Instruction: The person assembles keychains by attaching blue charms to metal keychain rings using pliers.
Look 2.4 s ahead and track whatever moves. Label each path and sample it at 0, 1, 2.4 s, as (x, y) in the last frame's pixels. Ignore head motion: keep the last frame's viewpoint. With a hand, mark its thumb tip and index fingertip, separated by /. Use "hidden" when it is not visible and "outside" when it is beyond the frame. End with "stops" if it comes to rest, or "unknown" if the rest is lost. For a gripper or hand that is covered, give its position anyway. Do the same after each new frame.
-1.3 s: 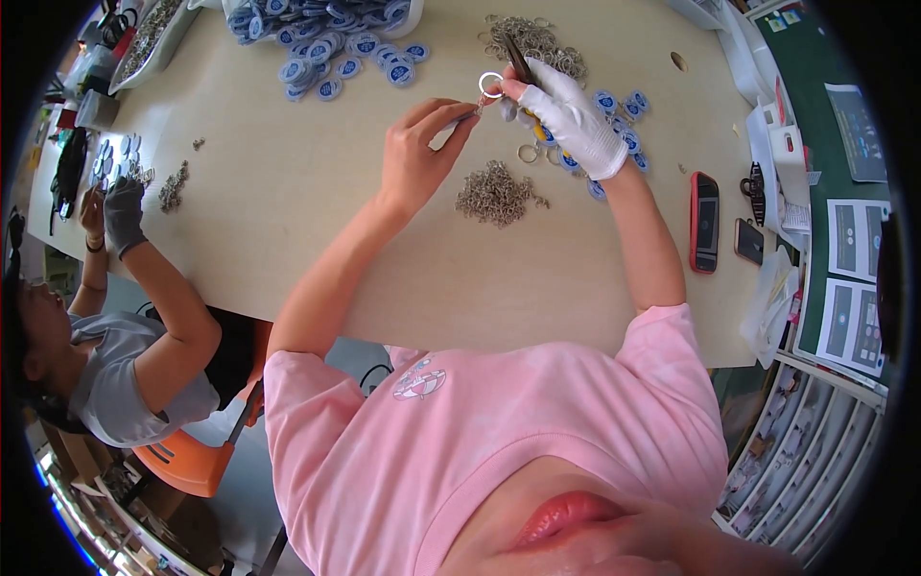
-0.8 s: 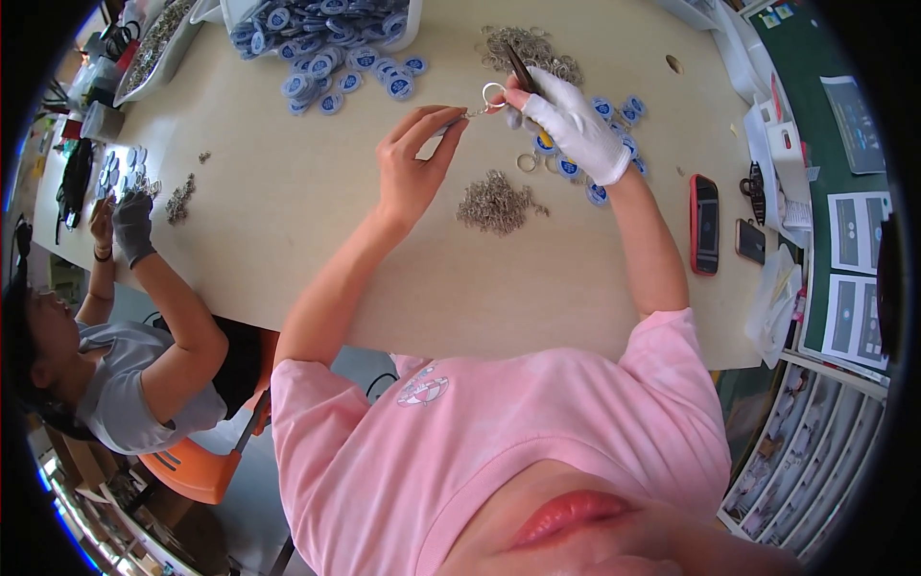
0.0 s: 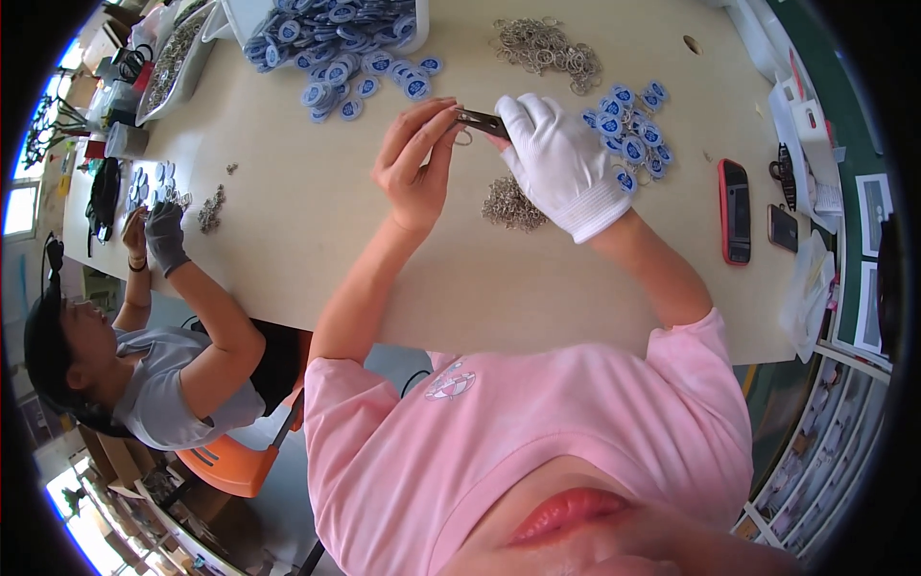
dark metal pliers: (485, 122) (475, 135) (658, 154)
left hand: (456, 121)/(454, 107) (451, 128)/(447, 116) (402, 108)/(392, 72)
right hand: (495, 140)/(507, 106) (495, 154)/(510, 131) (650, 167)/(657, 153)

